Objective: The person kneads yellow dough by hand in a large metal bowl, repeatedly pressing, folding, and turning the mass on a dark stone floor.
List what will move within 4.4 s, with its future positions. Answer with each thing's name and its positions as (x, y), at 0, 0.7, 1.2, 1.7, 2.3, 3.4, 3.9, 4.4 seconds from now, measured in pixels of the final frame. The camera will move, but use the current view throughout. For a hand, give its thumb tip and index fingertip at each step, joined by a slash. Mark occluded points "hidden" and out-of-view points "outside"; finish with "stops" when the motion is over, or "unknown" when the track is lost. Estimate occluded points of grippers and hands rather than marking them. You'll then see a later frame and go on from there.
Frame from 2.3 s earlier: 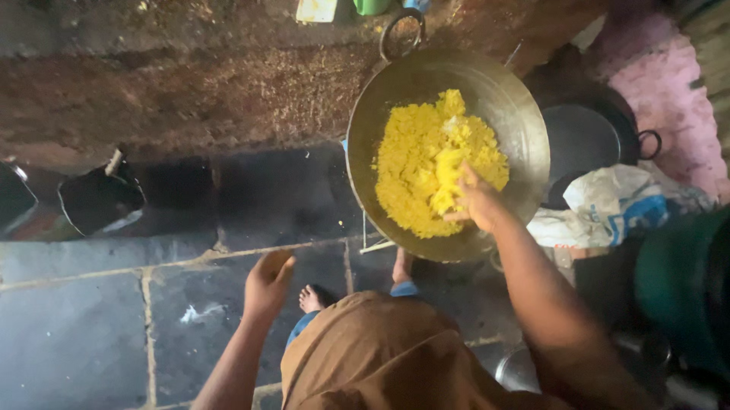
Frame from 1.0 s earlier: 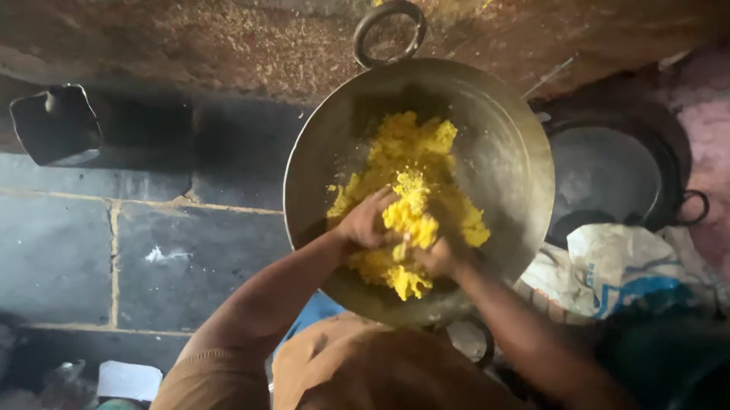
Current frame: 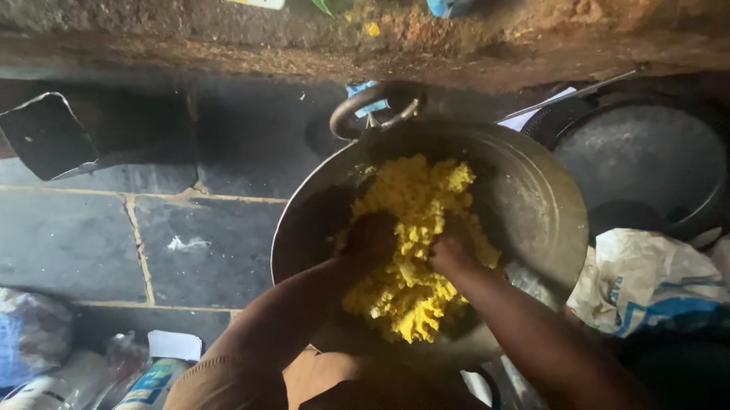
yellow dough: (413, 245) (402, 238) (413, 245) (416, 235) (407, 237) (417, 221) (422, 189) (423, 187)
left hand: (392, 239)/(388, 225) (362, 278)/(379, 256) (415, 282)/(422, 252) (397, 260)/(412, 238) (392, 215)/(397, 195) (362, 205)/(365, 187) (383, 169)/(381, 149) (410, 239)/(413, 207)
right hand: (430, 239)/(430, 208) (423, 279)/(419, 261) (423, 330)/(435, 297) (412, 274)/(415, 233) (426, 231)/(427, 210) (424, 243)/(425, 202) (440, 192)/(438, 160) (432, 226)/(430, 202)

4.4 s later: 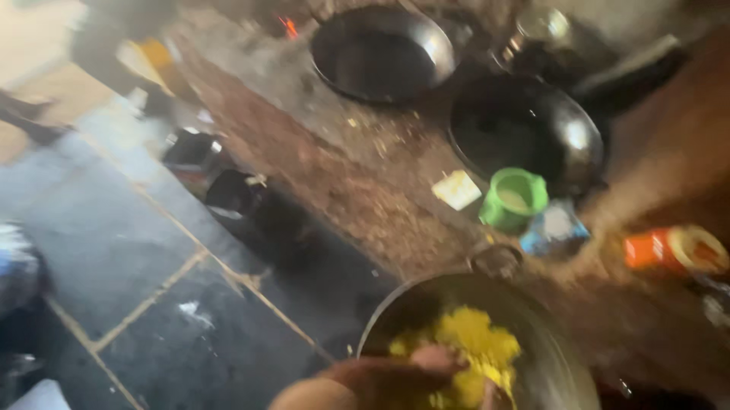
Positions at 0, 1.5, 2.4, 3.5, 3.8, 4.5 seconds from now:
yellow dough: (468, 359) outside (455, 388) (465, 396) (455, 394) (442, 407)
left hand: (446, 393)/(457, 369) outside/(439, 386) (431, 385)/(447, 372) (470, 402)/(449, 375) (467, 352)/(453, 323) outside/(436, 379)
right hand: (454, 400)/(461, 377) outside outside/(489, 406) outside (504, 376)/(519, 366) outside/(442, 383)

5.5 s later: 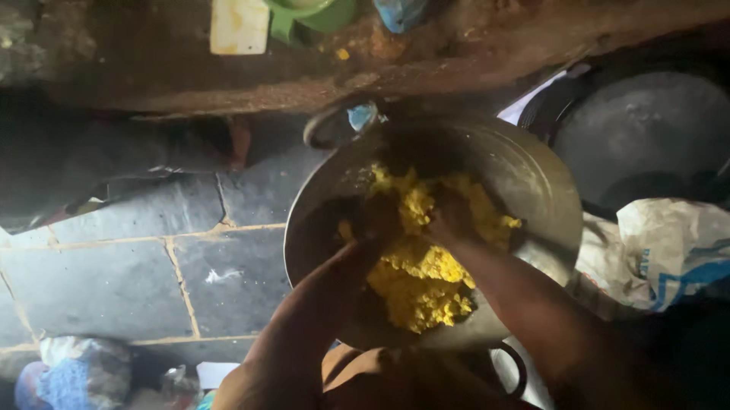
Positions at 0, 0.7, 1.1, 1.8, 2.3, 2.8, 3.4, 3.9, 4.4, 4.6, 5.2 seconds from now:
yellow dough: (422, 248) (412, 249) (420, 243) (436, 249) (420, 255) (425, 255) (435, 245) (422, 252) (430, 218) (430, 193) (413, 220)
left hand: (403, 223)/(394, 192) (383, 297)/(392, 241) (400, 299)/(413, 256) (410, 210)/(414, 182) (384, 277)/(396, 234) (408, 276)/(416, 244) (425, 199)/(423, 186) (402, 214)/(404, 194) (378, 243)/(351, 220) (387, 243)/(368, 233) (388, 216)/(377, 200)
right hand: (420, 208)/(420, 189) (405, 314)/(408, 281) (417, 311)/(420, 251) (449, 215)/(448, 181) (435, 285)/(441, 249) (420, 302)/(438, 240) (450, 222)/(452, 188) (446, 232)/(449, 203) (496, 241)/(515, 226) (462, 242)/(471, 228) (452, 215)/(454, 204)

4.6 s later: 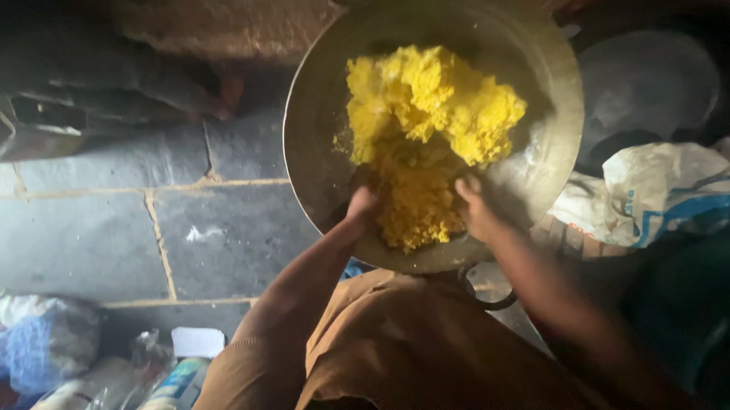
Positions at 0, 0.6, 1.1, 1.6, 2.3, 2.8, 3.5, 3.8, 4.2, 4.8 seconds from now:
yellow dough: (424, 137) (409, 146) (385, 161) (396, 163) (409, 153) (382, 157) (422, 175) (428, 170) (416, 151) (403, 163)
left hand: (378, 191)/(359, 183) (382, 136)/(370, 121) (383, 93)/(377, 74) (379, 193)/(382, 137) (395, 129)/(387, 102) (373, 164)/(380, 135) (416, 213)/(419, 174) (426, 184)/(423, 156) (416, 128)/(409, 111) (379, 203)/(390, 175)
right hand: (457, 187)/(466, 176) (450, 142)/(452, 133) (399, 166)/(398, 114) (406, 186)/(414, 118) (409, 109)/(423, 73) (410, 157)/(416, 121) (436, 216)/(446, 158) (449, 174)/(446, 148) (423, 108)/(426, 75) (421, 211)/(428, 182)

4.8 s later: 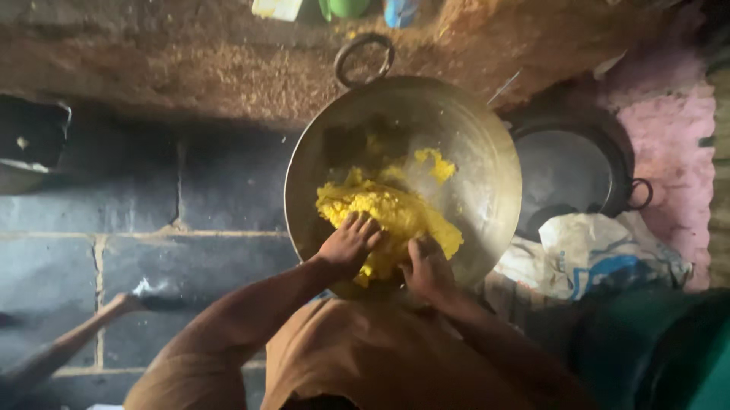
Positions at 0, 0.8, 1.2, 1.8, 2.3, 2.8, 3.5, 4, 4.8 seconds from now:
yellow dough: (390, 222) (393, 233) (387, 229) (402, 256) (387, 240) (404, 215) (392, 184) (406, 171) (404, 173)
left hand: (366, 256)/(379, 231) (386, 218)/(396, 189) (378, 189)/(380, 166) (369, 269)/(385, 215) (377, 251)/(387, 217) (392, 182)/(391, 166) (362, 167)/(359, 137) (354, 241)/(347, 234) (390, 136)/(383, 126)
right hand: (402, 267)/(410, 241) (408, 222)/(404, 182) (407, 194)/(414, 164) (388, 307)/(393, 274) (386, 256)/(404, 210) (417, 176)/(417, 165) (432, 187)/(443, 172) (361, 231)/(358, 230) (415, 133)/(423, 122)

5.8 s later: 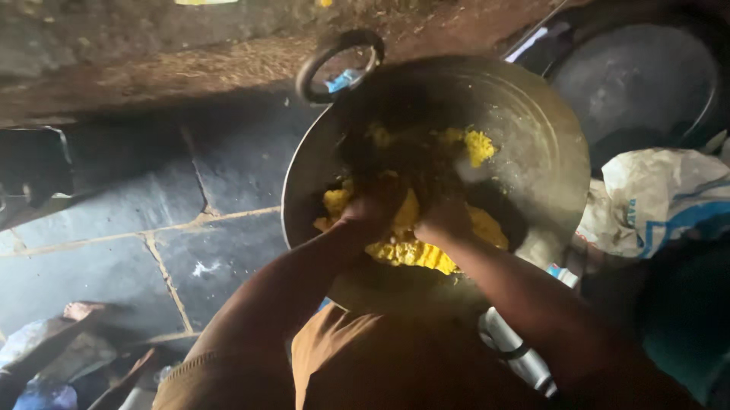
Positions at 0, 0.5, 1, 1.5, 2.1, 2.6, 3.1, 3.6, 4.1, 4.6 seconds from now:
yellow dough: (406, 225) (411, 220) (385, 231) (397, 227) (422, 191) (406, 201) (390, 204) (420, 218) (458, 203) (442, 202)
left hand: (390, 230)/(404, 175) (394, 193)/(395, 152) (359, 225)/(369, 187) (378, 244)/(391, 206) (414, 160)/(412, 135) (397, 162)/(395, 145) (364, 230)/(371, 202) (389, 242)/(415, 210) (419, 201)/(436, 179) (395, 188)/(411, 145)
right hand: (414, 221)/(414, 173) (428, 182)/(428, 152) (387, 245)/(404, 191) (398, 257)/(408, 217) (427, 162)/(445, 134) (407, 176)/(427, 150) (393, 246)/(402, 222) (487, 220)/(509, 194) (527, 215)/(519, 220) (412, 251)/(488, 207)

